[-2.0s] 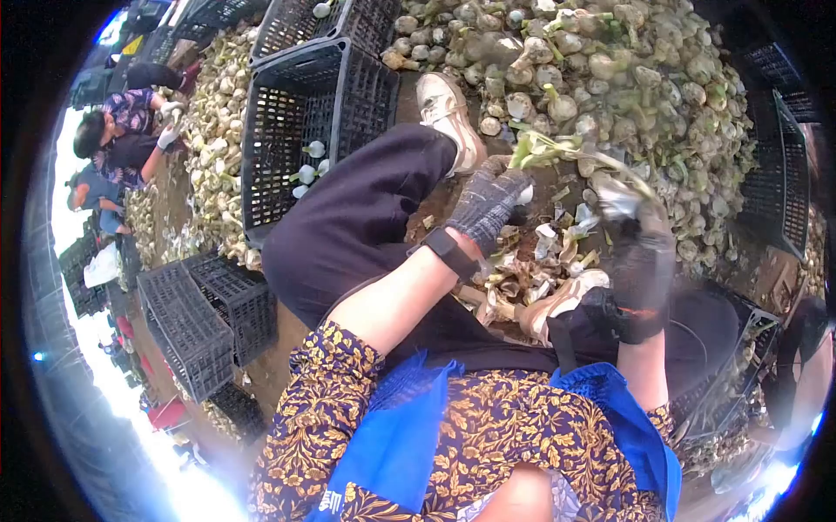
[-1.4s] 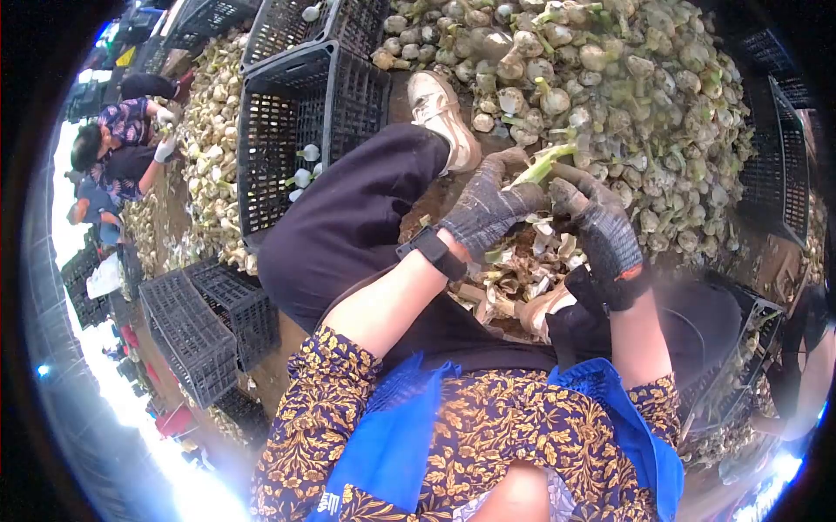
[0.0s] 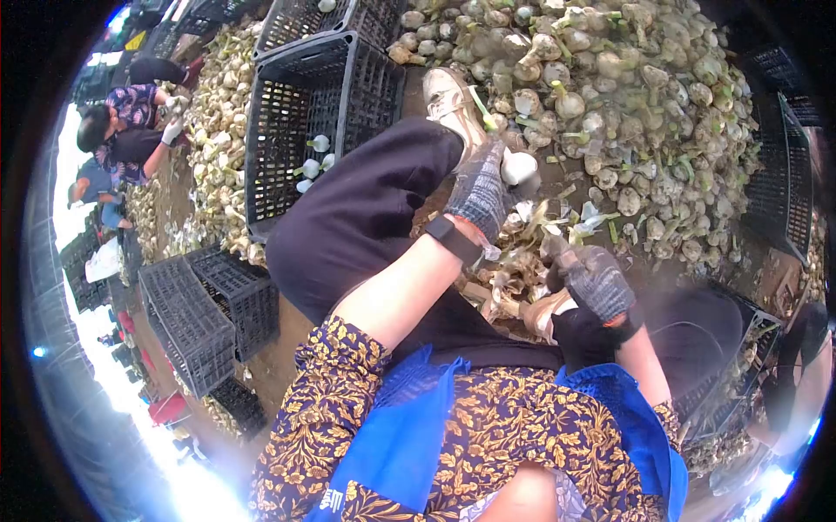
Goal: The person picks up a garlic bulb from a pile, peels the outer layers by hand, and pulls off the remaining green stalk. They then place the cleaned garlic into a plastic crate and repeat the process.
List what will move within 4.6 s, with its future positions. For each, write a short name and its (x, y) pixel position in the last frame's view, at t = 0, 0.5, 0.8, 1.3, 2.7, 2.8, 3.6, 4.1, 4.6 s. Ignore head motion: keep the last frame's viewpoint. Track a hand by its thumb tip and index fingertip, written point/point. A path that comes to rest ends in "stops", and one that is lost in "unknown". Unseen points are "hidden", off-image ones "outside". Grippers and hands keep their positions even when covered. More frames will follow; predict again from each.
garlic bulb: (519, 168) (533, 194) (536, 188) (541, 200) (526, 203) (530, 219) (530, 223) (282, 128) hidden
left hand: (499, 140)/(509, 148) (537, 160)/(548, 157) (536, 161)/(545, 155) (549, 163)/(555, 163) (528, 164)/(539, 162) (543, 197)/(555, 178) (538, 186)/(562, 194) (238, 97)/(243, 84) (561, 233)/(579, 204)
right hand: (553, 250)/(549, 248) (548, 182)/(532, 196) (563, 194)/(542, 193) (567, 192)/(547, 200) (549, 272)/(540, 256) (587, 222)/(583, 189) (594, 179)/(586, 169) (565, 225)/(571, 201) (566, 113)/(571, 96)

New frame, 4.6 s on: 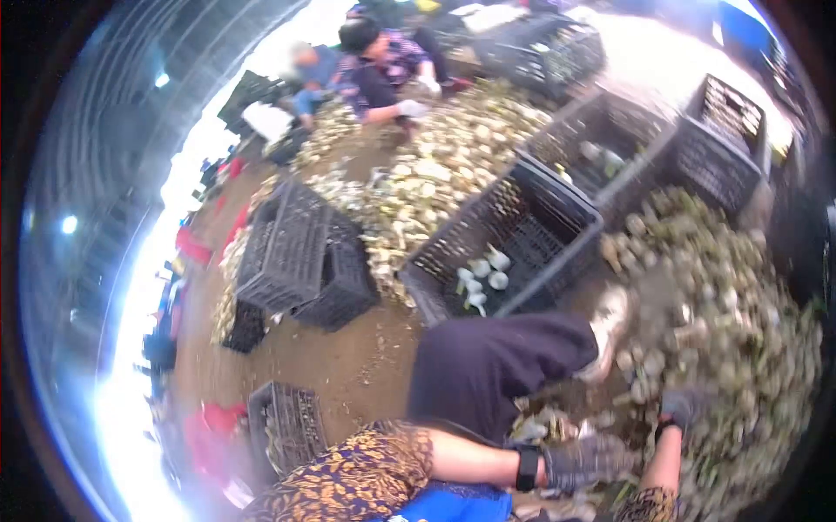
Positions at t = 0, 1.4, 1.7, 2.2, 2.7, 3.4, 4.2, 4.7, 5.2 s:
garlic bulb: hidden hidden (602, 506) (603, 505) (605, 490) (597, 493) (592, 479) (588, 476) (575, 502)
left hand: (600, 474)/(626, 464) (597, 518)/(615, 504) (604, 521)/(618, 504) (607, 510)/(619, 494) (597, 521)/(619, 480) (602, 515)/(621, 487) (609, 478)/(613, 483) (604, 472)/(611, 460) (597, 510)/(607, 492)
right hand: (671, 388)/(685, 376) (604, 519)/(614, 504) outside/(602, 518) outside/(608, 515) (611, 518)/(610, 510) (620, 516)/(619, 501) outside (600, 520)/(602, 503) (583, 521)/(586, 506)

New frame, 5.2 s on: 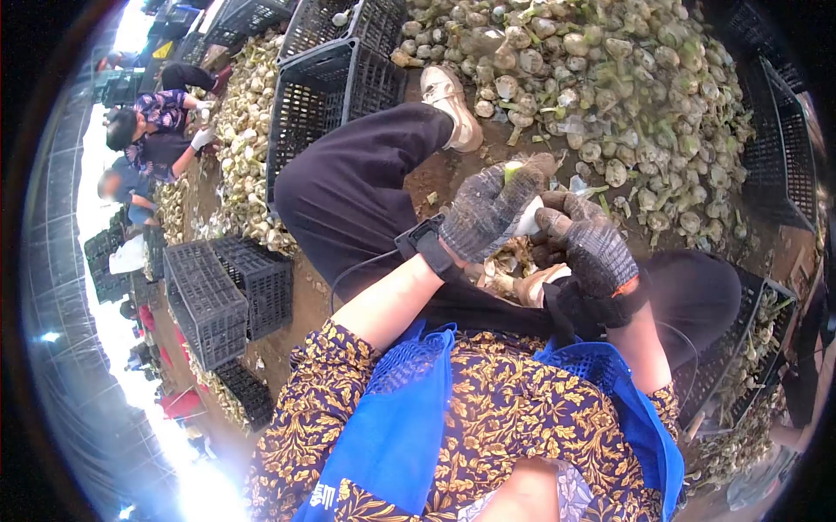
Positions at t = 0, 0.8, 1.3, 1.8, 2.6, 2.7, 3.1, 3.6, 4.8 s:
garlic bulb: (528, 215) (498, 163) (374, 34) outside hidden hidden hidden hidden hidden
garlic bulb: hidden hidden hidden hidden (514, 131) (514, 137) (516, 172) (535, 183) (554, 178)
left hand: (531, 183)/(538, 175) (477, 133)/(491, 136) (358, 40)/(390, 31) (484, 98)/(499, 106) (495, 102)/(523, 105) (497, 114)/(517, 113) (517, 160)/(520, 145) (527, 166)/(532, 152) (537, 158)/(548, 160)
right hand: (541, 212)/(537, 205) (602, 197)/(596, 187) (551, 192)/(554, 170) (582, 58)/(599, 42) (542, 103)/(532, 108) (546, 115)/(534, 117) (549, 168)/(539, 171) (559, 189)/(552, 182) (586, 179)/(575, 172)

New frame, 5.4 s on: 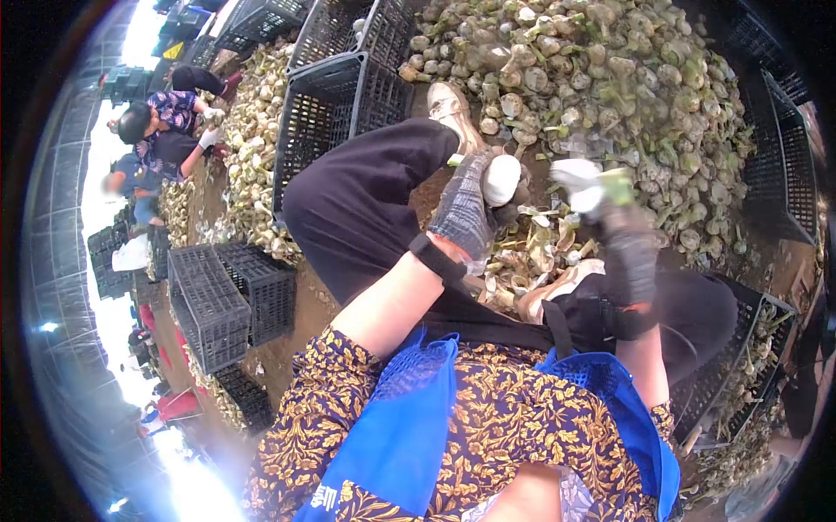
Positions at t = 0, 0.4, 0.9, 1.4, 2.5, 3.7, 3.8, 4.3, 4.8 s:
garlic bulb: (502, 179) (528, 212) (525, 220) (537, 206) (530, 206) outside hidden hidden hidden
left hand: (485, 149)/(505, 158) (528, 182)/(534, 180) (530, 200)/(531, 186) (526, 177)/(533, 175) (530, 161)/(539, 153) (418, 55)/(435, 52) (485, 109)/(499, 115) (515, 153)/(520, 151) (521, 158)/(529, 149)
right hand: (600, 208)/(589, 197) (535, 205)/(539, 203) (542, 230)/(543, 217) (568, 213)/(568, 202) (557, 208)/(550, 210) (579, 163)/(582, 156) (605, 151)/(609, 130) (604, 128)/(606, 108) (556, 185)/(553, 192)

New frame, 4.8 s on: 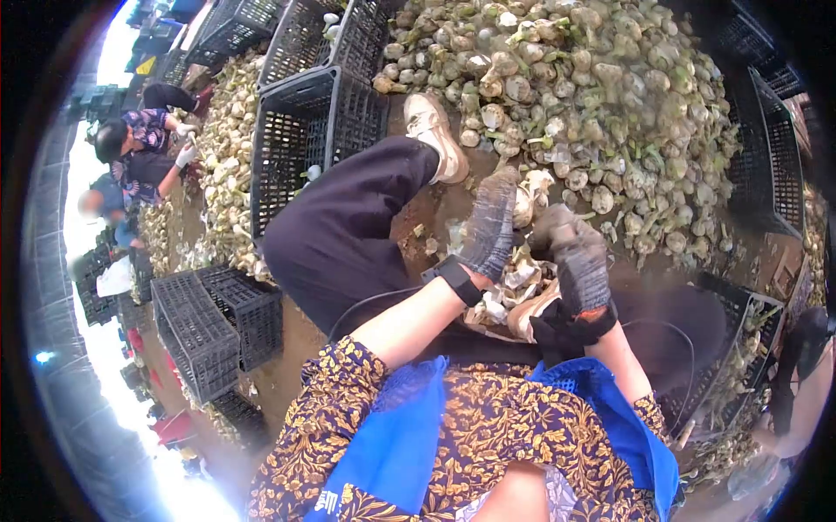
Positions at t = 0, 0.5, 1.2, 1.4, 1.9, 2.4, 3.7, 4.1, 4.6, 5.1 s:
garlic bulb: (525, 202) (537, 237) (538, 241) (544, 242) (545, 242) (494, 220) (523, 254) (519, 261) (514, 243) (513, 240)
left hand: (510, 187)/(517, 175) (529, 236)/(533, 217) (544, 230)/(536, 210) (541, 234)/(527, 205) (534, 228)/(539, 220) (477, 185)/(493, 189) (518, 218)/(529, 218) (525, 230)/(533, 220) (505, 202)/(513, 201) (508, 215)/(504, 204)
right hand: (548, 217)/(544, 222) (549, 239)/(537, 231) (566, 244)/(559, 230) (575, 240)/(564, 226) (575, 238)/(564, 226) (542, 278)/(543, 256) (554, 259)/(538, 253) (550, 274)/(549, 256) (534, 268)/(530, 266) (525, 259)/(524, 250)

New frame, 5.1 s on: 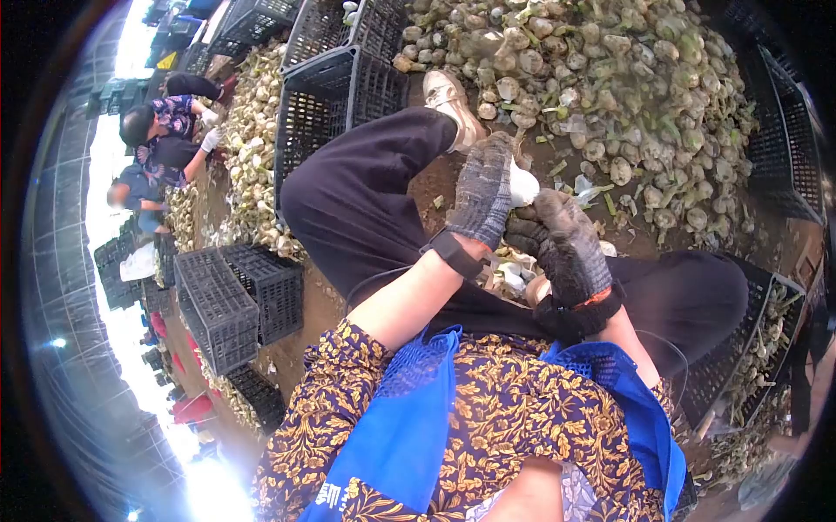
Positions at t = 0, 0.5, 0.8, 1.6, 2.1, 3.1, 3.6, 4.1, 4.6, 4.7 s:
garlic bulb: (521, 187) (530, 185) (531, 195) (514, 181) (416, 73) hidden hidden hidden hidden hidden
garlic bulb: hidden hidden hidden hidden hidden (579, 52) (500, 139) (526, 184) (539, 195) (538, 197)
left hand: (515, 162)/(512, 155) (511, 158)/(522, 152) (527, 179)/(530, 159) (489, 143)/(509, 148) (382, 56)/(413, 54) (510, 111)/(508, 106) (500, 122)/(501, 110) (521, 168)/(522, 149) (533, 190)/(541, 161) (536, 186)/(540, 160)
right hand: (532, 202)/(533, 197) (543, 197)/(545, 190) (543, 193)/(542, 195) (578, 196)/(578, 184) (549, 178)/(543, 176) (576, 55)/(575, 37) (554, 144)/(562, 115) (547, 181)/(537, 181) (562, 198)/(552, 200) (565, 198)/(556, 196)

